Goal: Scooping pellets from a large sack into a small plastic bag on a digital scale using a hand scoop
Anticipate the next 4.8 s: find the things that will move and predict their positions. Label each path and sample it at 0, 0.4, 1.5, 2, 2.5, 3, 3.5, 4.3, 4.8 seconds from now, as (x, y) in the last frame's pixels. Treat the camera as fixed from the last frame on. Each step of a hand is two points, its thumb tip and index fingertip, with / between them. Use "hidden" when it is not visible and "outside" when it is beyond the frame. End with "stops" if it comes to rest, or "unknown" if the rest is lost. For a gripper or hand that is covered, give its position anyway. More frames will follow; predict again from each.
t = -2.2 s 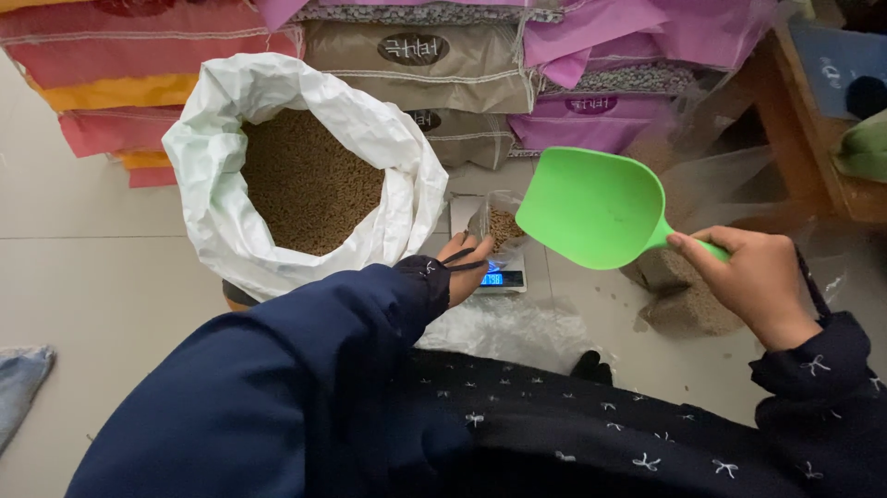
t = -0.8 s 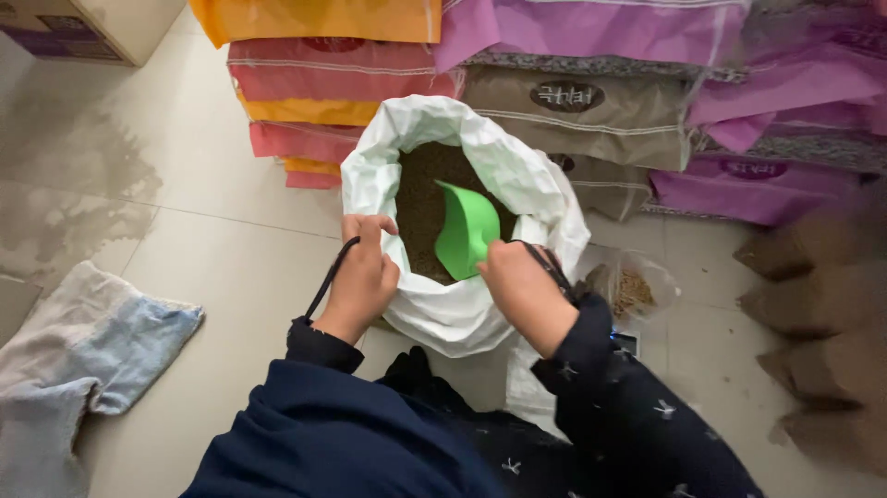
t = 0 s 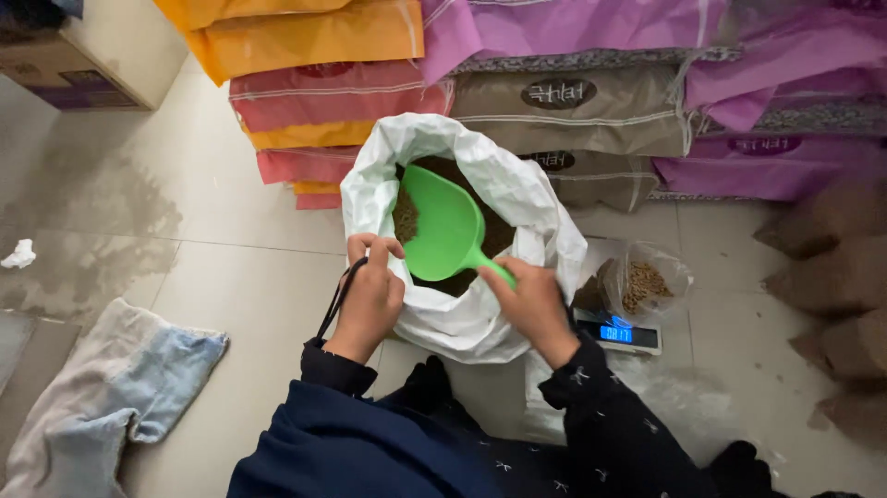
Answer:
green plastic hand scoop: (441, 225) (485, 222) (508, 208) (552, 198) (769, 289) (764, 325) (780, 328) (785, 324) (787, 319)
left hand: (392, 280)/(398, 258) (393, 277)/(395, 259) (393, 276)/(390, 252) (399, 279)/(403, 259) (583, 313)/(570, 313) (586, 338)/(593, 329) (595, 332)/(613, 313) stops
right hand: (482, 273)/(487, 268) (551, 269)/(561, 267) (585, 275)/(584, 276) (703, 243)/(698, 304) outside outside outside outside outside

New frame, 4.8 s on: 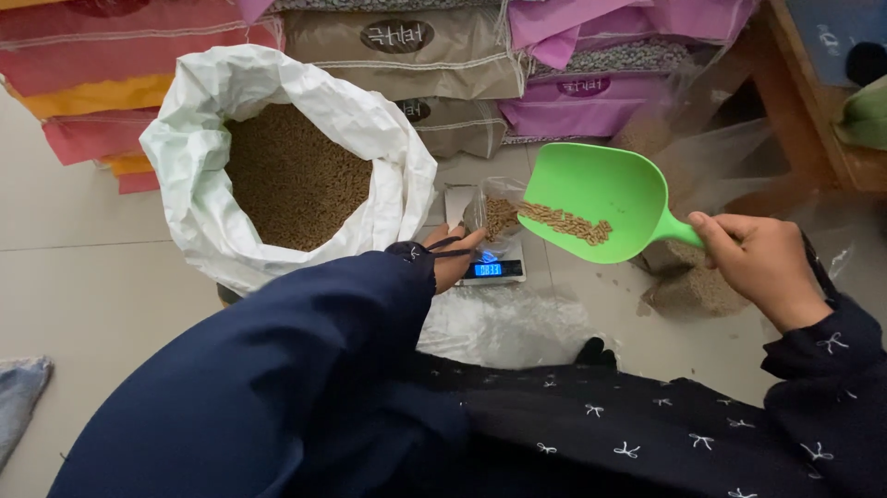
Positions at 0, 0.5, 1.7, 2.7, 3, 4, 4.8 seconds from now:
green plastic hand scoop: (599, 203) (595, 204) (600, 177) (353, 178) (341, 170) (300, 182) (340, 162)
left hand: (469, 255)/(479, 236) (469, 251)/(474, 241) (467, 259)/(479, 244) (255, 232)/(230, 192) (244, 233)/(245, 206) (242, 226)/(249, 203) (243, 230)/(243, 207)
right hand: (701, 221)/(708, 256) (696, 221)/(697, 236) (704, 201)/(701, 219) (428, 214)/(428, 193) (373, 192)/(399, 190) (344, 220)/(353, 216) (429, 206)/(422, 207)

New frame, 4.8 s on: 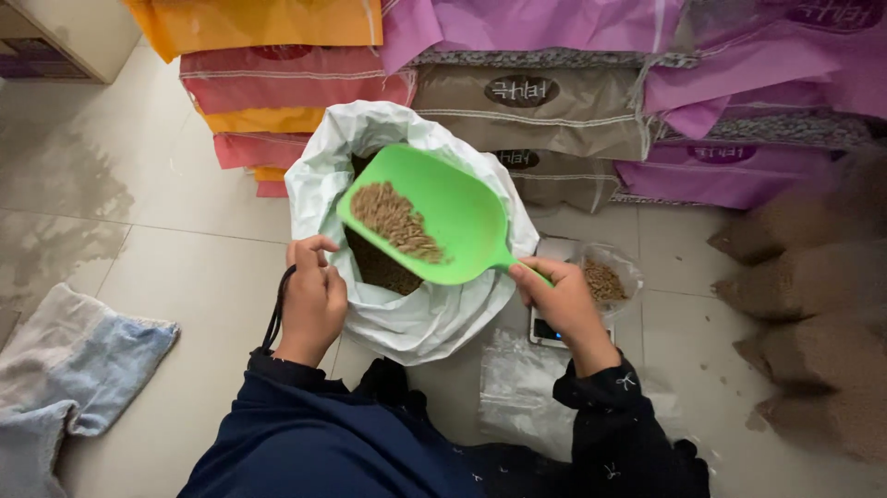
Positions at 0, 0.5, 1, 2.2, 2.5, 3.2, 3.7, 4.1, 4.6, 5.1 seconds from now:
green plastic hand scoop: (431, 216) (499, 215) (705, 291) (699, 306) (704, 302) stops
left hand: (332, 272)/(336, 252) (340, 275)/(337, 250) (468, 297)/(465, 271) (543, 331)/(549, 325) (548, 326)/(554, 318) (545, 336)/(547, 329) (548, 336)/(551, 326) (546, 332)/(554, 322) stops
right hand: (512, 272)/(505, 270) (623, 271)/(607, 284) (845, 392)/(831, 388) (808, 385)/(813, 379) (818, 379)/(824, 373) (817, 376)/(829, 368) stops

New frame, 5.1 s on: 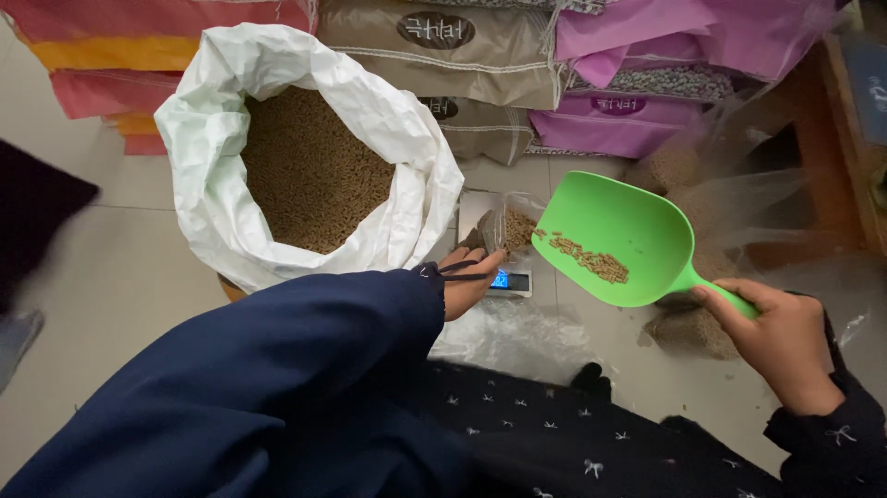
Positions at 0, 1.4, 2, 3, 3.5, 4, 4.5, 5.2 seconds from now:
green plastic hand scoop: (619, 241) (622, 238) (636, 202) (358, 145) (318, 184) (320, 167) (370, 161) (412, 103)
left hand: (481, 285)/(489, 269) (479, 288)/(491, 270) (471, 235)/(475, 237) (240, 110)/(233, 62) (231, 139)/(244, 73) (232, 133)/(245, 74) (232, 131)/(237, 70) (230, 104)/(222, 71)
right hand: (705, 297)/(717, 286) (701, 292)/(721, 283) (732, 268)/(735, 264) (385, 198)/(396, 196) (349, 216)/(364, 212) (368, 217)/(371, 211) (443, 228)/(444, 220) (550, 159)/(539, 185)

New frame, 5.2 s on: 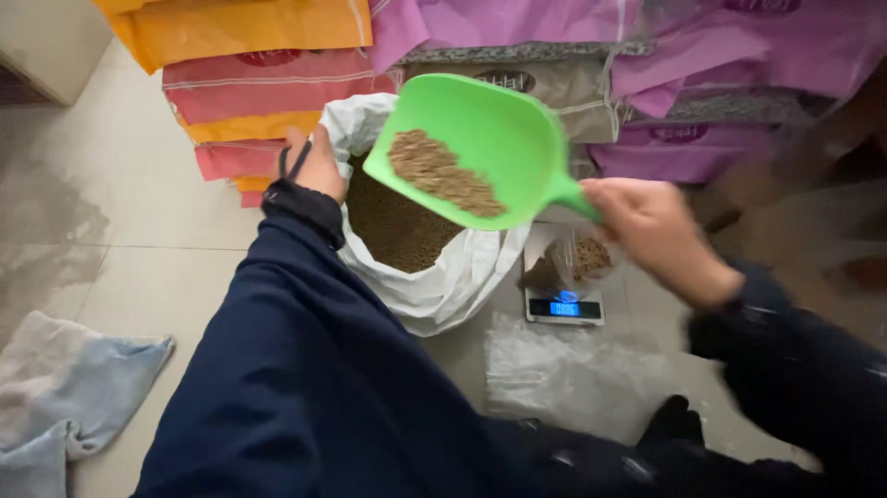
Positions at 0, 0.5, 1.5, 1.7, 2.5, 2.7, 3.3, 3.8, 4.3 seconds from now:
green plastic hand scoop: (474, 152) (712, 217) (683, 275) (680, 273) (682, 268) (681, 269) (675, 268) (693, 258) (687, 261)
left hand: (327, 163)/(322, 139) (510, 96)/(486, 86) (548, 272)/(550, 249) (547, 271)/(549, 249) (545, 271)/(544, 246) (542, 270)/(543, 249) (543, 269)/(544, 246) (550, 260)/(537, 241) (546, 255)/(532, 242)
right hand: (598, 191)/(590, 215) (839, 284)/(830, 321) (792, 320)/(789, 327) (788, 319)/(788, 324) (785, 313)/(786, 318) (784, 312)/(791, 317) (778, 312)/(782, 314) (798, 306)/(799, 311) (791, 305)/(797, 308)

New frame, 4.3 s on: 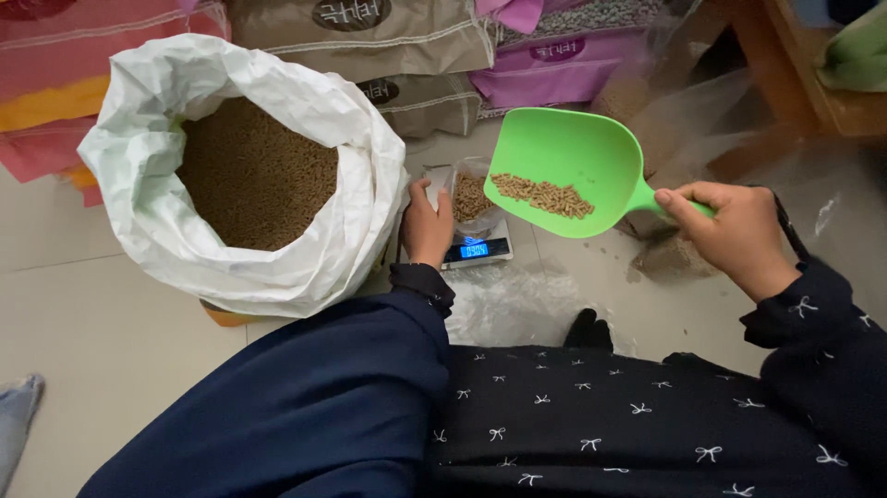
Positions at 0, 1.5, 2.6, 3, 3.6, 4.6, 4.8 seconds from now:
left hand: (442, 195)/(426, 184) (429, 194)/(419, 191) (435, 201)/(419, 191) (435, 203)/(423, 198) stops

